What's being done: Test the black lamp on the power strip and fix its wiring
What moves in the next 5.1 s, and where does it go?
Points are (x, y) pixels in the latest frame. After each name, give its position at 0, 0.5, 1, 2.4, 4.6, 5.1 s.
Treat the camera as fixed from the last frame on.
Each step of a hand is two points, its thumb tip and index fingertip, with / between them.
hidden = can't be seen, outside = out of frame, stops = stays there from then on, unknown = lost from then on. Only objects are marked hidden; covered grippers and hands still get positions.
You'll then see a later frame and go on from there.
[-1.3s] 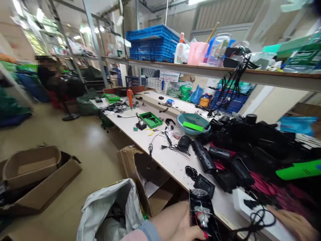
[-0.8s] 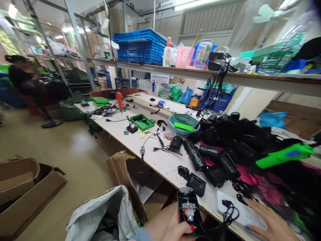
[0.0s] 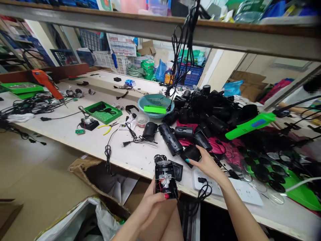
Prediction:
black lamp body with power cord: (166, 180) (165, 176) (160, 177) (169, 198) (148, 210) (150, 211)
black lamp cover shell: (191, 155) (190, 167) (170, 179) (172, 194) (153, 212) (154, 212)
left hand: (168, 194)/(169, 177) (155, 169)/(167, 166) (153, 170)/(167, 167) (177, 200)/(176, 182) (142, 201)/(147, 200) (143, 200)/(147, 200)
right hand: (190, 159)/(195, 145) (193, 183)/(190, 153) (180, 199)/(166, 166) (172, 175)/(171, 163) unknown

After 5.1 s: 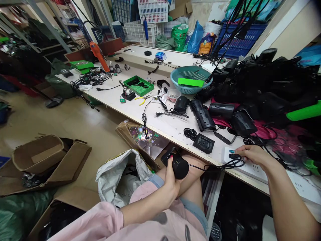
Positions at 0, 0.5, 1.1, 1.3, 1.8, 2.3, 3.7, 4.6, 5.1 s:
black lamp body with power cord: (177, 165) (177, 164) (176, 163) (176, 162) (176, 162) (176, 161) (198, 159) (201, 158) (202, 158)
black lamp cover shell: (181, 167) (180, 166) (179, 165) (180, 164) (179, 164) (179, 163) (199, 164) (223, 153) (237, 147)
left hand: (172, 157)/(175, 158) (172, 156)/(175, 158) (173, 154)/(175, 157) (173, 153)/(175, 156) (173, 153)/(175, 156) (173, 153)/(175, 154) (197, 158)/(191, 151) unknown

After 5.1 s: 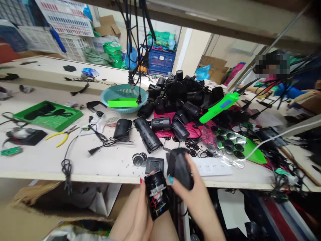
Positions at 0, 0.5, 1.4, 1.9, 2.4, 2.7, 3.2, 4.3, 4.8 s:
black lamp body with power cord: (157, 194) (156, 193) (165, 200) (172, 203) (174, 207) (173, 206) (170, 202) (171, 203) (170, 206)
black lamp cover shell: (180, 169) (172, 145) (175, 147) stops
small clear lens: hidden hidden hidden hidden hidden hidden (181, 205) (204, 205) hidden
left hand: (144, 178)/(156, 173) (142, 175)/(155, 174) (168, 201)/(166, 182) (183, 219)/(175, 183) (184, 228)/(175, 184) (181, 219)/(174, 183) (178, 207)/(173, 181) (178, 208)/(174, 187) (175, 206)/(171, 186)
right hand: (172, 176)/(183, 154) (171, 149)/(177, 138) (184, 199)/(180, 197) (185, 207)/(183, 212) (184, 208)/(184, 216) (185, 204)/(182, 208) (192, 201)/(182, 204) (217, 205)/(206, 207) unknown

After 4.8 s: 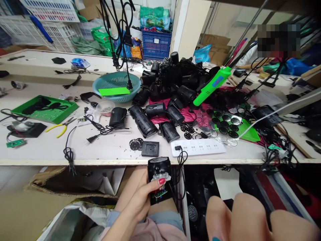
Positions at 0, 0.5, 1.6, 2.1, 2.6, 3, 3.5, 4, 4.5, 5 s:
black lamp body with power cord: (160, 178) (157, 180) (159, 182) (156, 181) (153, 172) (152, 172) (153, 174) (153, 171) (152, 170) (150, 172)
small clear lens: hidden hidden (167, 180) (165, 174) hidden hidden hidden hidden hidden hidden
left hand: (163, 177)/(162, 163) (153, 179)/(158, 165) (166, 200)/(161, 162) (160, 185)/(159, 163) (145, 167)/(150, 164) (146, 177)/(149, 161) (148, 185)/(151, 157) (149, 183)/(148, 156) (148, 178)/(146, 154) (149, 176)/(149, 159)

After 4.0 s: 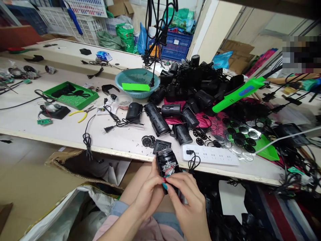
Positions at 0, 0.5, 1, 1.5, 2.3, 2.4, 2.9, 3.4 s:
left hand: (164, 180)/(163, 154) (163, 176)/(161, 151) (164, 174)/(164, 156) (165, 177)/(165, 154) (165, 177)/(166, 155) (165, 177)/(166, 155) (164, 182)/(165, 156) (166, 178)/(165, 155)
right hand: (170, 185)/(164, 182) (173, 188)/(163, 182) (174, 187)/(165, 179) (176, 176)/(171, 177) (173, 180)/(165, 176) (172, 179)/(166, 177) (171, 182)/(165, 180) (177, 183)/(168, 180)

